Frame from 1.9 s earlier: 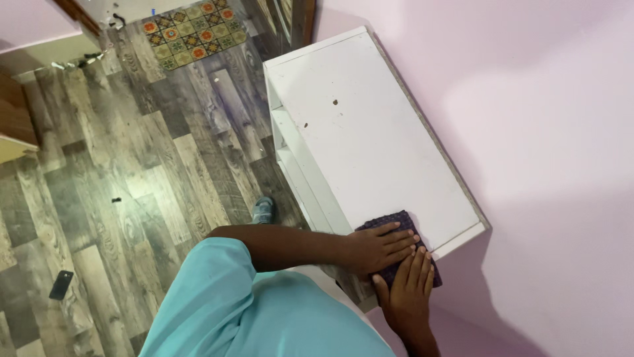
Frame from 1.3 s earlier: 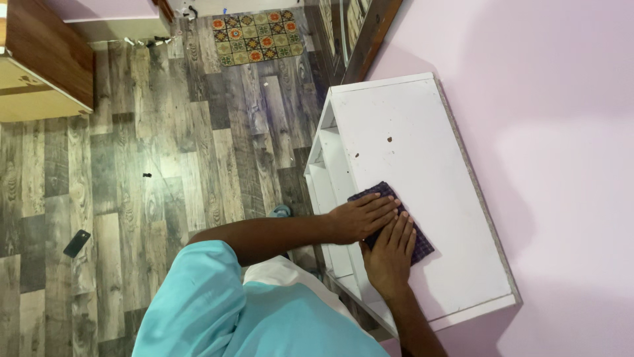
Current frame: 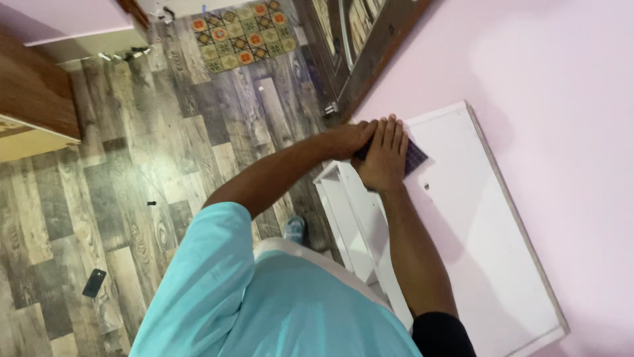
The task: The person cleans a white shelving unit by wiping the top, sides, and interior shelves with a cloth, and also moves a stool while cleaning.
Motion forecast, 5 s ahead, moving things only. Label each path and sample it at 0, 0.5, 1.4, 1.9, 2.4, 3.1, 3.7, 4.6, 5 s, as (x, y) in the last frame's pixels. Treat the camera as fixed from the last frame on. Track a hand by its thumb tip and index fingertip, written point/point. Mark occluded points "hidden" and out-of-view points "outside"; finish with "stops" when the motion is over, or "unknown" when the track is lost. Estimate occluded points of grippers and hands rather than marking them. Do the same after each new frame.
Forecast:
purple checkered cloth: (392, 152) (392, 175) outside (446, 323) (398, 198) (410, 141) (420, 168) (446, 285) (474, 330)
left hand: (363, 152)/(376, 121) (368, 181)/(382, 155) outside (430, 325)/(454, 307) (373, 198)/(400, 176) (408, 127)/(419, 110) (420, 169)/(430, 144) (440, 303)/(451, 271) (460, 337)/(481, 322)
right hand: (353, 157)/(384, 119) (366, 191)/(389, 160) outside (417, 328)/(455, 308) (367, 211)/(405, 184) (388, 135)/(417, 112) (401, 170)/(432, 150) (420, 304)/(457, 274) (454, 350)/(484, 325)

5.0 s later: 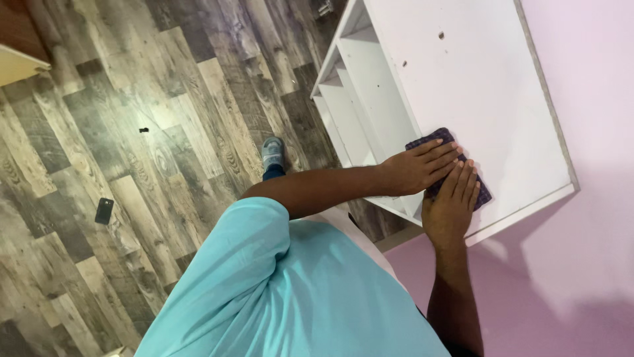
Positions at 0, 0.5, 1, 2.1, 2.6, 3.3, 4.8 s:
purple checkered cloth: (449, 171) (444, 194) (422, 148) outside outside outside outside
left hand: (434, 179)/(457, 161) (435, 200)/(461, 184) (402, 146)/(426, 131) outside outside outside outside
right hand: (428, 193)/(460, 164) (425, 207)/(461, 187) (396, 152)/(435, 132) outside outside outside outside

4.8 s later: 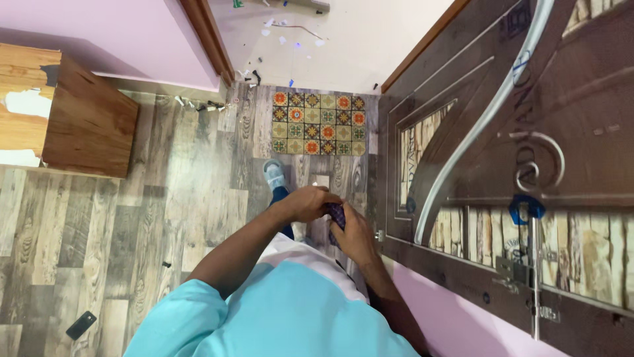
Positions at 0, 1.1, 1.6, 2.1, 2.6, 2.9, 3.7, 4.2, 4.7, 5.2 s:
purple checkered cloth: (336, 213) (320, 40) (320, 51) (322, 53) (308, 73) (307, 75) (301, 141) (296, 224) (282, 315) outside
beige plastic stool: (302, 4) (302, 4) outside (342, 34) (349, 96) (354, 126) (284, 263) outside outside outside
left hand: (331, 210)/(342, 202) (302, 44)/(306, 34) (306, 61)/(307, 50) (305, 61)/(307, 52) (290, 72)/(295, 68) (286, 66)/(295, 66) (291, 120)/(302, 126) (296, 202)/(305, 210) (285, 295)/(294, 300) (276, 339)/(280, 341)
right hand: (332, 222)/(343, 197) (326, 22)/(329, 20) outside (341, 17)/(341, 8) (342, 81)/(350, 70) (326, 114)/(341, 107) (235, 226)/(250, 233) (230, 346)/outside outside outside

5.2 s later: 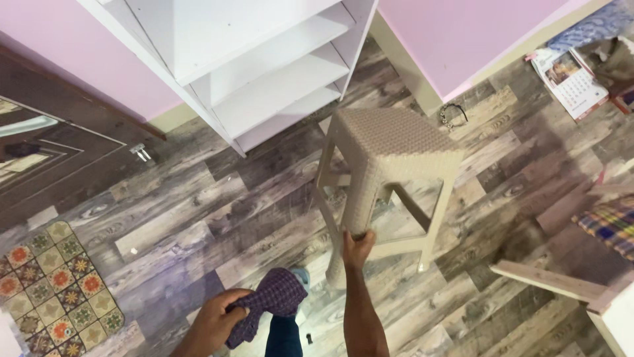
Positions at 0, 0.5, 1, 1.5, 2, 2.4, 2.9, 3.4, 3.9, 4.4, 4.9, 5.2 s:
purple checkered cloth: (269, 299) (286, 289) (304, 293) (331, 266) (337, 239) (320, 179) (318, 122) (319, 76) outside outside outside outside
beige plastic stool: (386, 183) (393, 207) (399, 249) (405, 259) (400, 216) (399, 205) (387, 178) (374, 166) (376, 43) hidden hidden hidden
left hand: (246, 310)/(252, 298) (264, 300)/(271, 289) (284, 300)/(288, 287) (311, 273)/(315, 260) (321, 244)/(324, 231) (304, 190)/(304, 178) (299, 131)/(303, 117) (297, 83)/(299, 70) outside outside outside outside
right hand: (344, 226)/(360, 231) (353, 265)/(368, 267) (356, 292)/(378, 279) (429, 299)/(411, 287) (430, 238)/(420, 241) (429, 224)/(419, 228) (418, 194)/(410, 202) (401, 171)/(417, 178) (302, 4)/outside outside outside outside

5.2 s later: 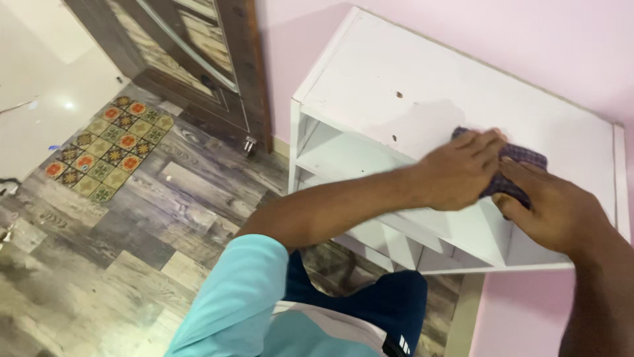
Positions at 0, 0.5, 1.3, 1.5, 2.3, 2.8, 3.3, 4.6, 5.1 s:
purple checkered cloth: (500, 167) (438, 133) (446, 75) (473, 99) (387, 129) (370, 129) (572, 227) (349, 103) (369, 49)
left hand: (490, 191)/(499, 154) (423, 168)/(414, 122) (439, 102)/(438, 63) (463, 130)/(461, 92) (356, 132)/(371, 112) (357, 147)/(368, 117) (554, 255)/(581, 224) (344, 107)/(341, 74) (379, 29)/(375, 17)
right hand: (502, 198)/(504, 167) (428, 160)/(428, 121) (447, 84)/(446, 63) (468, 113)/(462, 89) (368, 165)/(385, 104) (384, 141)/(383, 112) (555, 249)/(590, 219) (349, 103)/(348, 66) (369, 34)/(369, 8)

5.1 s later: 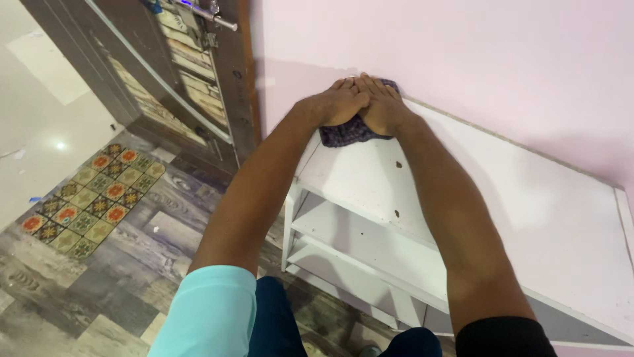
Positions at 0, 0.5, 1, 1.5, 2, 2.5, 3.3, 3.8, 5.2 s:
purple checkered cloth: (357, 112) (353, 103) (403, 175) (496, 235) (481, 190) (425, 153) (508, 274) (485, 266) (460, 297)
left hand: (365, 96)/(361, 85) (366, 100)/(354, 81) (424, 193)/(402, 153) (536, 270)/(503, 206) (519, 203)/(483, 162) (452, 168)/(416, 125) (489, 292)/(509, 270) (442, 241)/(451, 220) (432, 293)/(454, 287)
right hand: (357, 100)/(356, 78) (360, 101)/(358, 80) (411, 182)/(407, 152) (497, 247)/(489, 231) (482, 189)/(483, 164) (417, 161)/(426, 125) (523, 312)/(521, 281) (467, 257)/(472, 242) (458, 310)/(459, 284)

